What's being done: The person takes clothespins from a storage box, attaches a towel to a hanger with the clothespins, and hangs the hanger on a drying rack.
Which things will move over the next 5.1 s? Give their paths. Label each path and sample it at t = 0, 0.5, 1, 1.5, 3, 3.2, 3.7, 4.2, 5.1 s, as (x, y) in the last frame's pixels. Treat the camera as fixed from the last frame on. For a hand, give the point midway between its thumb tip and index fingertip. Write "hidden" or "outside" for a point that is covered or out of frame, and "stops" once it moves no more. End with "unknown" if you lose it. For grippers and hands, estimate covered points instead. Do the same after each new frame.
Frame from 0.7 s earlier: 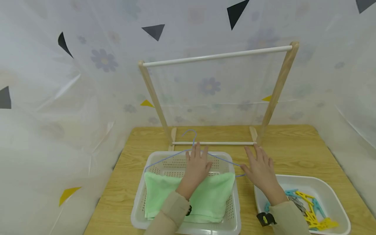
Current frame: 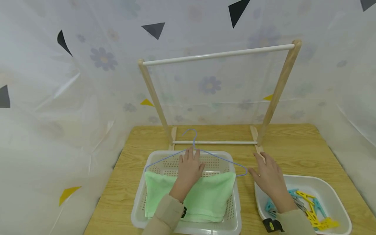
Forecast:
left hand: (203, 157) (200, 163) (196, 168) (190, 174) (179, 181) (177, 181) (171, 183) (165, 187) (159, 192)
right hand: (253, 162) (261, 167) (265, 171) (269, 175) (275, 186) (275, 187) (278, 190) (281, 191) (281, 195)

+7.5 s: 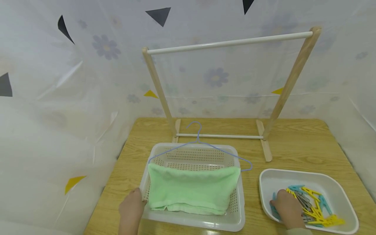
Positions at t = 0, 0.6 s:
left hand: (144, 199) (142, 208)

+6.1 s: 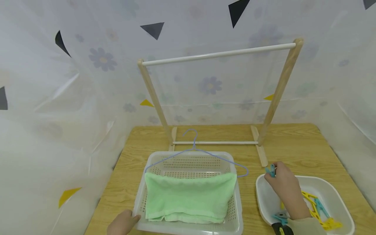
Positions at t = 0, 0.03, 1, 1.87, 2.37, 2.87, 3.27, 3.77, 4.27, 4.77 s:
blue clothespin: (271, 171) (271, 171) (267, 168) (264, 168) (261, 167) (259, 166) stops
right hand: (273, 171) (273, 171) (269, 168) (265, 166) (263, 166) (260, 166) stops

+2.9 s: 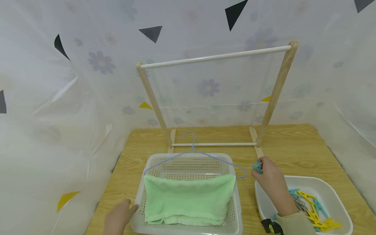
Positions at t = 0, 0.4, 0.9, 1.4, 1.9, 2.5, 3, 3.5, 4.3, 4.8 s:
blue clothespin: (257, 167) (256, 167) (255, 167) (255, 168) (255, 168) (254, 168) (253, 168) (251, 168) stops
right hand: (259, 166) (257, 166) (257, 167) (256, 167) (256, 168) (256, 167) (254, 167) (252, 168) stops

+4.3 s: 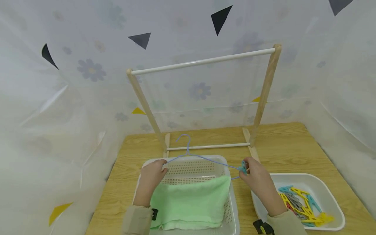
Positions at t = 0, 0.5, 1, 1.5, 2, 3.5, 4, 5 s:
left hand: (169, 167) (173, 166) (178, 165) (181, 165) (183, 164) (178, 160) stops
right hand: (244, 168) (244, 169) (243, 169) (243, 169) (242, 170) (240, 173) stops

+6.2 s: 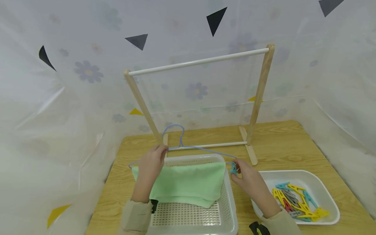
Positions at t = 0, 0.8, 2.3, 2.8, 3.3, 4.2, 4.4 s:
blue wire hanger: (182, 147) (179, 142) (180, 137) (180, 139) (183, 142) stops
light green towel: (180, 183) (177, 174) (176, 172) (177, 173) (179, 172) stops
blue clothespin: (234, 169) (233, 164) (234, 160) (233, 161) (235, 161) (236, 159) (238, 157)
left hand: (170, 150) (164, 144) stops
right hand: (234, 169) (235, 164) (236, 161) (235, 162) (235, 163) (239, 159) (240, 158)

